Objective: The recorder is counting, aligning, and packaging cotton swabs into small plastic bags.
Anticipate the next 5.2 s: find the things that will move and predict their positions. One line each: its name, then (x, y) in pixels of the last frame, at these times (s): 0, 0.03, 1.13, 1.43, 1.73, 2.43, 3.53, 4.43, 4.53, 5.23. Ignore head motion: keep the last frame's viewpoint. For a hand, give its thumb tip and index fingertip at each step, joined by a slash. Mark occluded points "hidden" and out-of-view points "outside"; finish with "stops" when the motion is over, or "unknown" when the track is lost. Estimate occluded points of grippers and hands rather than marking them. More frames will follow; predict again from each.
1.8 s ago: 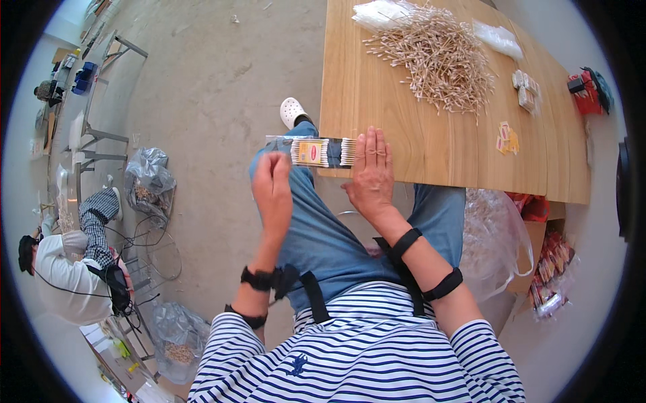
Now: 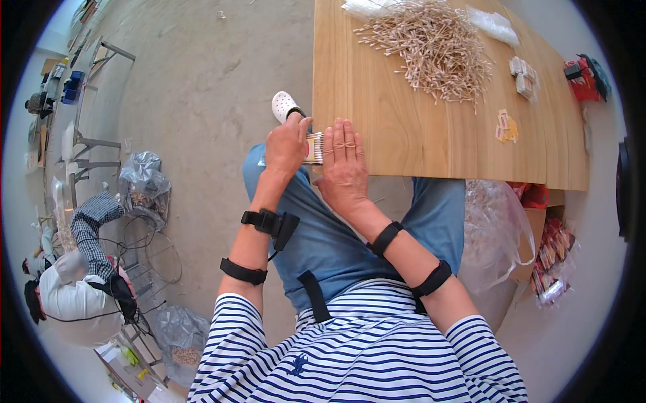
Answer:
left hand: (307, 119)/(304, 124) (307, 119)/(303, 124) (307, 119)/(298, 125) (306, 120)/(297, 125) (283, 152)/(280, 154) (291, 134)/(294, 135) (291, 134)/(295, 135) (291, 134)/(296, 137) (290, 135)/(295, 136) (277, 135)/(288, 135)
right hand: (323, 171)/(331, 128) (323, 169)/(329, 129) (308, 179)/(327, 129) (306, 182)/(317, 129) (310, 179)/(320, 128) (320, 165)/(320, 129) (331, 179)/(353, 126) (328, 176)/(342, 127) (327, 175)/(339, 128) (322, 175)/(335, 127)

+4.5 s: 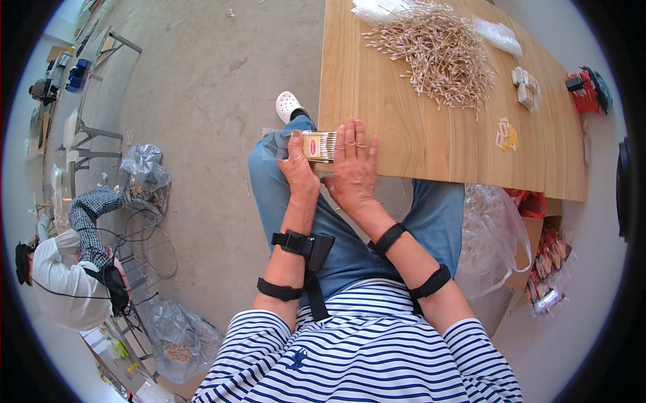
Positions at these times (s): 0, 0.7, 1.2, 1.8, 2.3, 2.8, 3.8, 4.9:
left hand: (295, 132)/(300, 134) (282, 132)/(292, 133) (281, 132)/(288, 134) (281, 133)/(287, 135) (281, 133)/(287, 133) (282, 135)/(287, 132) (289, 174)/(296, 172) (262, 164)/(256, 159)

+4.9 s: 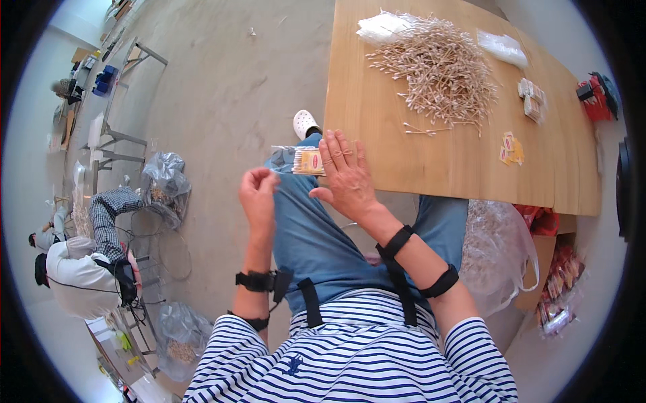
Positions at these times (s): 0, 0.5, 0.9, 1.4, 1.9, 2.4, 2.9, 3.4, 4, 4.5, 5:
row of wooden cotton swabs: (422, 131) (422, 131) (422, 131) (422, 131) (422, 131) (422, 131) (422, 131) (422, 131) (408, 137) (402, 157) (403, 158)
left hand: (273, 175)/(268, 170) (289, 163)/(293, 160) (293, 165)/(295, 158) (286, 156)/(286, 151) (296, 146)/(289, 140) (296, 146)/(289, 141) (296, 148)/(289, 140) (292, 148)/(285, 139) (367, 177)/(364, 162) (398, 188)/(402, 159) (399, 178)/(399, 145)
right hand: (312, 194)/(323, 143) (317, 197)/(323, 144) (318, 196)/(323, 144) (318, 196)/(323, 143) (318, 196)/(323, 143) (318, 197)/(323, 144) (315, 198)/(323, 143) (312, 195)/(321, 145) (415, 142)/(417, 138) (429, 139)/(430, 136) (414, 126)/(415, 125)

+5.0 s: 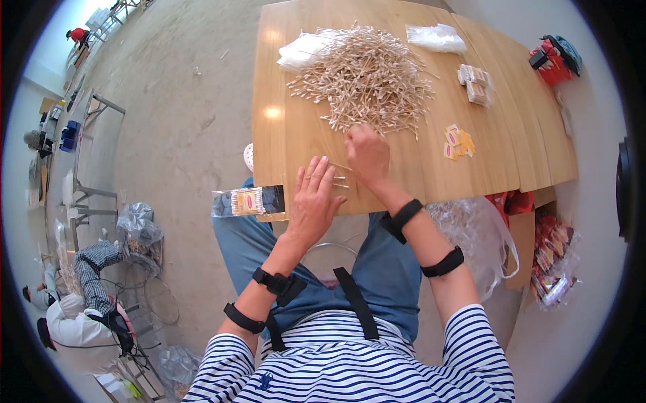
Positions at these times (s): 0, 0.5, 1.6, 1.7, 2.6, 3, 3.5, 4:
left hand: (340, 200)/(332, 168) (352, 205)/(342, 170) (352, 216)/(341, 174) (351, 217)/(340, 175) (350, 213)/(340, 174) (351, 213)/(340, 174) (343, 213)/(332, 178) (330, 187)/(327, 161)
right hand: (347, 144)/(348, 142) (362, 127)/(363, 128) (351, 98)/(347, 99) (347, 95)/(344, 96) (370, 125)/(370, 121) (369, 158)/(373, 157) (343, 162)/(345, 158) (355, 170)/(354, 167)

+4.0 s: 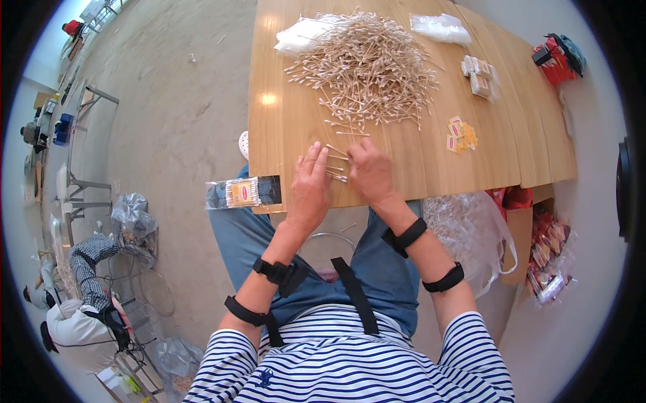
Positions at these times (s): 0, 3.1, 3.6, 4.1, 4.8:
right hand: (353, 160)/(353, 157) (334, 122)/(331, 120) (352, 129)/(349, 128) (348, 142)/(349, 141) (409, 130)/(406, 129)

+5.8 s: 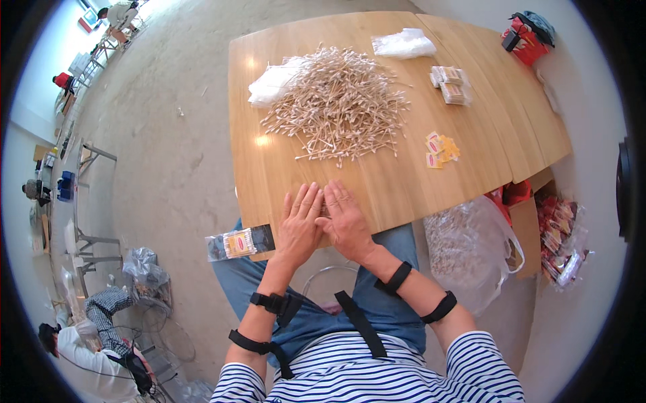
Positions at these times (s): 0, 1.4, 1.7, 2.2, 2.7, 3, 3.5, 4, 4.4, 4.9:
row of wooden cotton swabs: (323, 207) (310, 209) stops
left hand: (325, 221)/(322, 191) (286, 202)/(292, 182) (282, 215)/(287, 193) (279, 207)/(288, 186) (288, 220)/(289, 203) (298, 220)/(300, 209) (299, 216)/(299, 212) (297, 216)/(298, 212) (296, 209)/(298, 205) (298, 204)/(298, 202)
right hand: (318, 220)/(328, 188) (304, 231)/(322, 188) (309, 243)/(321, 197) (304, 244)/(315, 187) (304, 243)/(314, 187) unknown

